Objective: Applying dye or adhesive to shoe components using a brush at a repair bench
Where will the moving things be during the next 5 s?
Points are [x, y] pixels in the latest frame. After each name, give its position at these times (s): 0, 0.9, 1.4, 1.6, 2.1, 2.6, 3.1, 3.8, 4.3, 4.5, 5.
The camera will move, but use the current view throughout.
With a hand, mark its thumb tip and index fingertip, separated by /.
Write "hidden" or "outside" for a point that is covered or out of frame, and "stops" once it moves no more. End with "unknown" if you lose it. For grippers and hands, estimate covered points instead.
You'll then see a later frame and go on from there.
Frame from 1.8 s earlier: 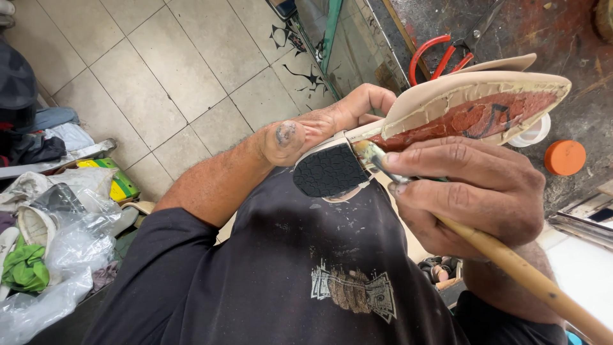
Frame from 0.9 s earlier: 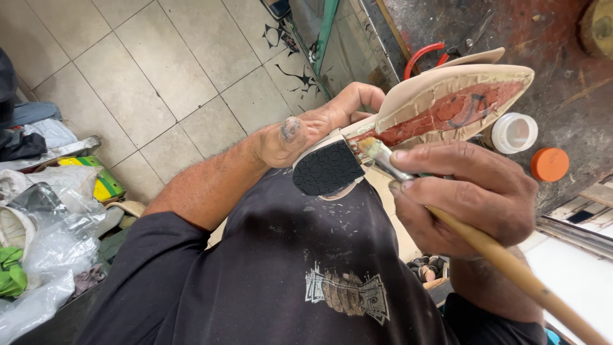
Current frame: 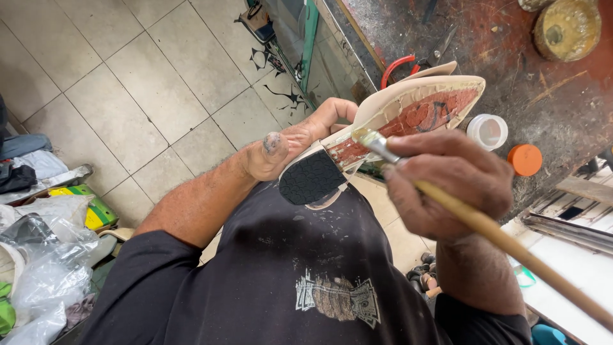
beige heeled sandal: [379, 132] [378, 125] [288, 62] [248, 44] [271, 121] [297, 136] [303, 137] [320, 157] [315, 160] stops
long wooden-handled brush: [488, 230] [471, 239] [105, 64] [44, 52] outside outside outside [555, 172] [425, 202] [415, 202] [410, 201]
left hand: [281, 139]/[364, 127] [268, 111]/[365, 116] outside/[339, 41] outside [252, 61]/[264, 4] [279, 100]/[306, 53] [280, 66]/[315, 58] [300, 85]/[328, 70] [292, 87]/[321, 71] stops
right hand: [392, 158]/[401, 171] [381, 174]/[386, 191] [285, 121]/[272, 60] [257, 75]/[256, 18] [260, 48]/[300, 11] [596, 105]/[576, 111] [505, 133]/[515, 129] [558, 173]/[555, 153] [332, 159]/[350, 156] [328, 156]/[346, 154] [327, 155]/[345, 153]

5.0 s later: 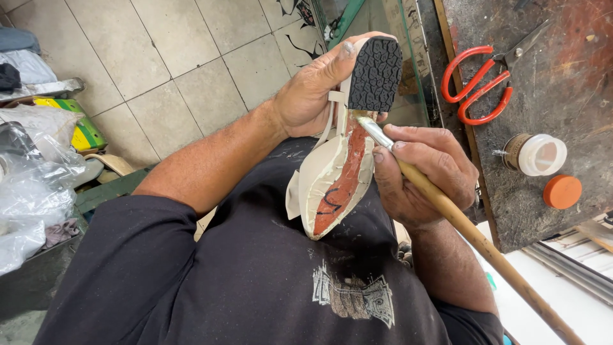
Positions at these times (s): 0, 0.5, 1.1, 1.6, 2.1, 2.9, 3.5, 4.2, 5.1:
beige heeled sandal: [349, 144] [346, 148] [345, 147] [344, 150] [344, 149] [339, 144] [338, 148] [337, 147] [337, 140]
long wooden-handled brush: [466, 228] [454, 227] [472, 231] [470, 231] [431, 233] [443, 232] [438, 237] [445, 232] [461, 196]
left hand: [351, 54]/[385, 43] [351, 60]/[385, 46] [348, 60]/[381, 46] [351, 63]/[386, 47] [350, 58]/[386, 49] [342, 64]/[380, 43] [344, 65]/[381, 48] [343, 61]/[379, 45] [341, 57]/[379, 42]
right hand: [378, 150]/[401, 153] [369, 150]/[389, 156] [371, 172]/[384, 175] [373, 163]/[387, 166] [364, 154]/[380, 164] [375, 148]/[390, 157] [363, 155]/[379, 163] [357, 159]/[376, 164] [382, 156]/[400, 159]

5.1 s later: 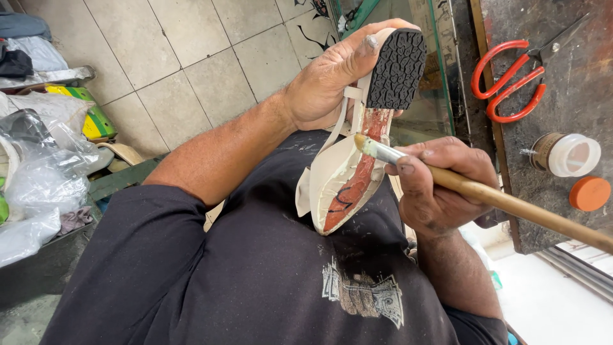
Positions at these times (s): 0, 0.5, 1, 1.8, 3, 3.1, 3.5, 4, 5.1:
beige heeled sandal: [364, 136] [363, 141] [362, 142] [361, 135] [359, 133] [359, 136] [358, 130] [354, 129] [351, 128]
long wooden-handled brush: [498, 198] [500, 195] [501, 202] [500, 228] [498, 207] [492, 202] [478, 234] [448, 219] outside
left hand: [376, 51]/[412, 35] [376, 53]/[411, 36] [378, 55]/[411, 36] [369, 47]/[407, 32] [365, 43]/[401, 32] [366, 43]/[401, 31] [364, 44]/[401, 30] [365, 39]/[404, 28] [346, 35]/[399, 35]
right hand: [414, 155]/[432, 158] [414, 145]/[435, 152] [413, 136]/[433, 144] [402, 161]/[415, 168] [390, 169]/[402, 168] [392, 155]/[404, 158] [380, 183]/[384, 191] [376, 146]/[393, 151] [592, 319]/[524, 308]

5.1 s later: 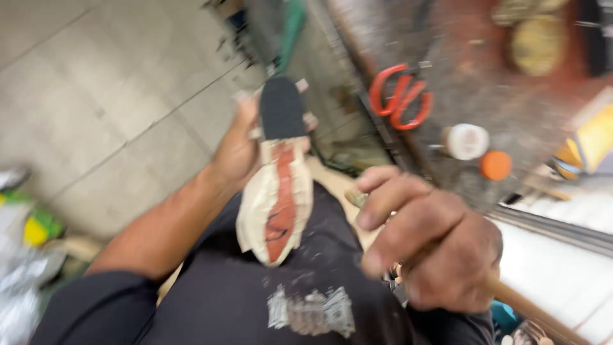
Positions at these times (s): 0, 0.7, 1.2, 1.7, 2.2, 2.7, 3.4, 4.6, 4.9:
beige heeled sandal: [280, 172] [307, 186] [309, 190] [306, 153] [296, 150] [309, 156] [285, 209] [295, 215] [300, 216]
long wooden-handled brush: [498, 287] hidden outside [594, 194] [594, 168] [530, 202] [390, 276] [392, 325] outside
left hand: [249, 102]/[296, 89] [277, 213]/[316, 122] [270, 232]/[317, 133] [281, 172]/[309, 127] [278, 157]/[290, 116] [290, 161]/[305, 139] [257, 218]/[268, 160] [269, 220]/[271, 159] [274, 221]/[277, 160]

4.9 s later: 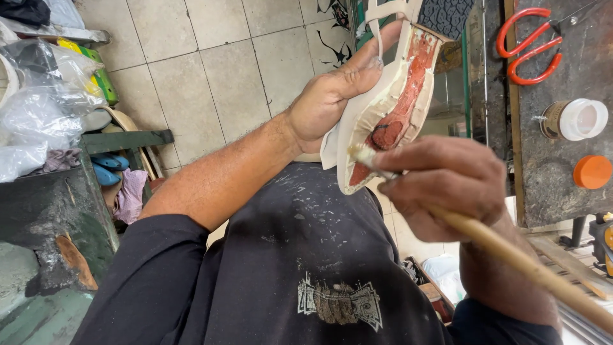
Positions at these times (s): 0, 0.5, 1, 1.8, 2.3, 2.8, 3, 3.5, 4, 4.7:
beige heeled sandal: [397, 91] [394, 104] [384, 108] [383, 96] [378, 85] [380, 93] [381, 93] [376, 93] [375, 83] [380, 88]
long wooden-handled brush: [493, 241] [563, 172] [539, 218] [478, 192] [489, 161] [504, 137] [492, 153] [461, 185] [451, 230] [469, 151]
left hand: [381, 70]/[401, 23] [366, 103]/[393, 51] [358, 108]/[383, 59] [363, 80]/[385, 37] [356, 70]/[377, 31] [357, 76]/[379, 36] [361, 74]/[381, 33] [361, 68]/[383, 31] [353, 54]/[378, 25] [359, 67]/[379, 25]
right hand: [389, 179]/[396, 192] [456, 121]/[482, 125] [428, 117]/[454, 123] [381, 145]/[402, 148] [392, 153]/[405, 155] [416, 104]/[447, 105] [405, 119]/[429, 120] [369, 152]/[390, 151] [355, 191]/[365, 194] [376, 137]/[418, 127]

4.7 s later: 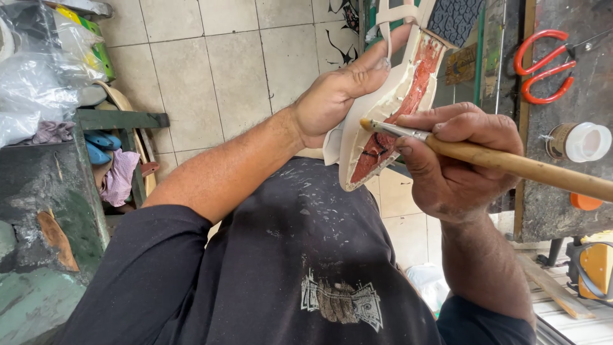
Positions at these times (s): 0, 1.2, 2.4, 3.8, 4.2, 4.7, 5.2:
beige heeled sandal: [402, 91] [388, 101] [393, 99] [309, 79] [320, 72] [361, 99] [365, 102]
long wooden-handled brush: [498, 161] [530, 211] [510, 147] [393, 21] outside outside outside
left hand: [387, 68]/[408, 28] [369, 92]/[395, 51] [376, 76]/[402, 40] [293, 115]/[284, 28] [306, 110]/[301, 28] [342, 136]/[354, 60] [354, 138]/[360, 67]
right hand: [403, 139]/[447, 133] [435, 113]/[456, 116] [433, 130]/[440, 143] [360, 115]/[374, 72] [594, 147]/[556, 138] outside outside

